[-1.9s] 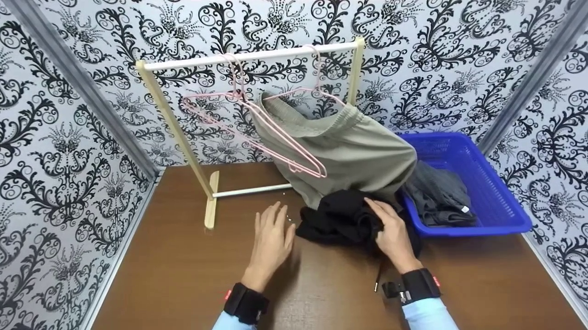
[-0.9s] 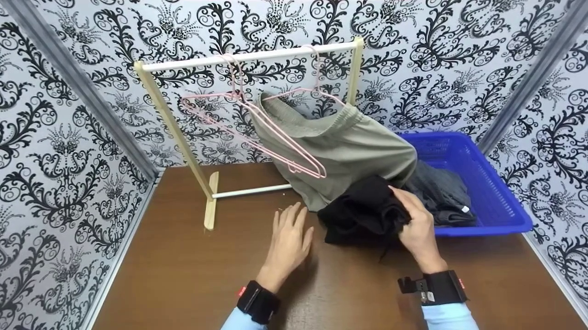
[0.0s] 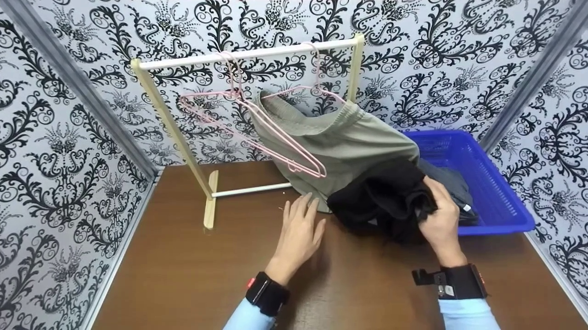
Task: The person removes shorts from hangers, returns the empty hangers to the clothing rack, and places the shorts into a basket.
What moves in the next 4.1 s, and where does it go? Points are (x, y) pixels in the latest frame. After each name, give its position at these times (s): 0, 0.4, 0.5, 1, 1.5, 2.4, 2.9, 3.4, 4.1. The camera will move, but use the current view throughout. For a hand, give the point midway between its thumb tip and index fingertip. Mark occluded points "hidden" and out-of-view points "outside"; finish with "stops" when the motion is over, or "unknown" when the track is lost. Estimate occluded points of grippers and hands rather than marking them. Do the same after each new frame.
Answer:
black shorts: (386, 200) (404, 189) (409, 186) (422, 180) (435, 179) (463, 190) (470, 194) (453, 196) (441, 195)
left hand: (323, 211) (326, 211) (327, 211) (334, 211) (336, 211) (336, 213) (335, 214) (334, 215) (329, 216)
right hand: (420, 190) (440, 181) (446, 177) (467, 168) (483, 167) (505, 185) (505, 192) (473, 195) (444, 204)

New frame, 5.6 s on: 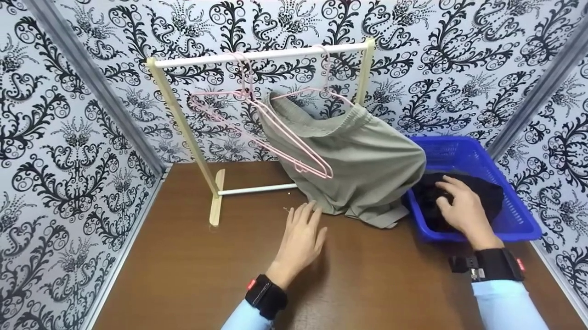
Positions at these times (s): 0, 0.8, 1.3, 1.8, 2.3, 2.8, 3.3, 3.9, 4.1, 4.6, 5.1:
pink plastic hanger: (324, 91) (324, 91) (324, 91) (324, 91) (324, 91) (323, 91) (324, 91) (326, 91) (329, 87) (334, 83) (336, 86)
left hand: (325, 220) (319, 214) (319, 206) (318, 193) (316, 188) (313, 189) (311, 191) stops
right hand: (441, 192) (427, 154) (416, 143) (407, 140) (398, 144) (394, 149) (395, 143) (399, 140) (403, 138) (410, 138) (413, 143)

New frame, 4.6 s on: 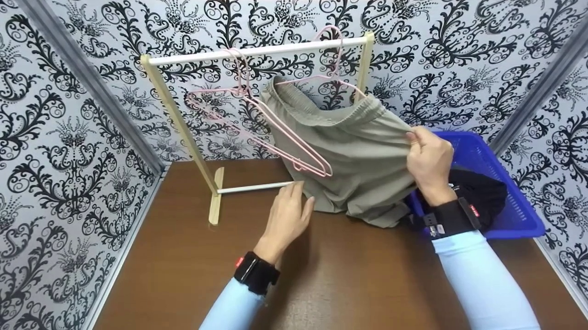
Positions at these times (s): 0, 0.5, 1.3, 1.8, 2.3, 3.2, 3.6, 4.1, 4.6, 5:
olive green shorts: (349, 155) (350, 157) (351, 167) (350, 176) (348, 185) (339, 197) (334, 204) (331, 209) (331, 216) (330, 218)
pink plastic hanger: (333, 79) (335, 82) (336, 98) (341, 111) (345, 126) (335, 153) (329, 167) (325, 179) (320, 189) (317, 196)
left hand: (309, 192) (308, 192) (307, 192) (302, 192) (296, 192) (285, 199) (279, 202) (270, 198) (264, 199) (264, 206)
right hand: (411, 135) (414, 140) (412, 152) (411, 169) (409, 185) (399, 210) (394, 220) (390, 227) (391, 235) (388, 234)

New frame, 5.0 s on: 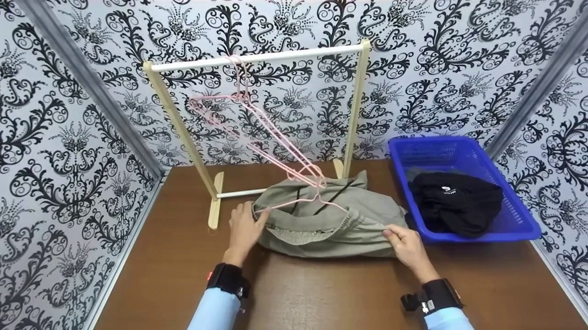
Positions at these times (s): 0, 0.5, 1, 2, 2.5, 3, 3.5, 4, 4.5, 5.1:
pink plastic hanger: (316, 200) (316, 202) (315, 207) (312, 215) (315, 211) (316, 212) (317, 210) stops
left hand: (264, 210) (264, 217) (264, 225) (259, 224) (257, 216) (258, 215) (253, 212) (249, 214) (248, 212) (242, 213)
right hand: (386, 237) (384, 237) (385, 244) (384, 251) (371, 249) (378, 250) (386, 247) (389, 247) (384, 248) (380, 249)

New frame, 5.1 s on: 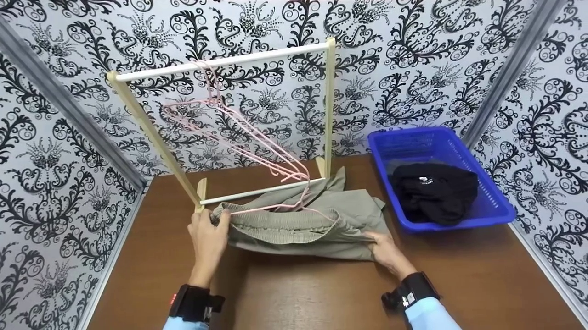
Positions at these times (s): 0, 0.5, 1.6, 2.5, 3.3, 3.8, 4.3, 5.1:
pink plastic hanger: (298, 206) (299, 207) (305, 205) (308, 202) stops
left hand: (223, 218) (215, 216) (202, 210) (203, 206) (220, 203) (221, 217) (218, 221) (221, 214)

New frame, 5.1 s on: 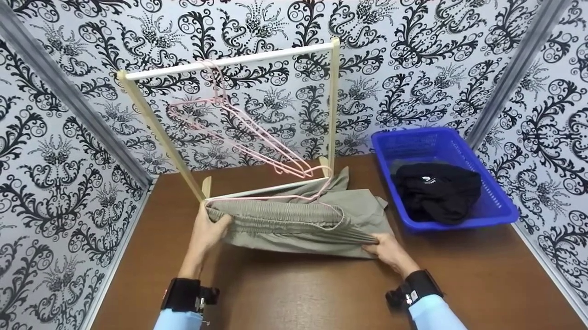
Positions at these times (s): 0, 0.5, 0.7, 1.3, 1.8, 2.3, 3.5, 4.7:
pink plastic hanger: (311, 198) (311, 198) (311, 198) (309, 199) (308, 200) (308, 198) (304, 192) (297, 188)
left hand: (226, 212) (229, 216) (233, 213) (229, 212) (232, 218) (231, 216) (230, 211) (244, 211)
right hand: (363, 250) (362, 249) (363, 248) (363, 249) (363, 251) (364, 248) (367, 245) (369, 238)

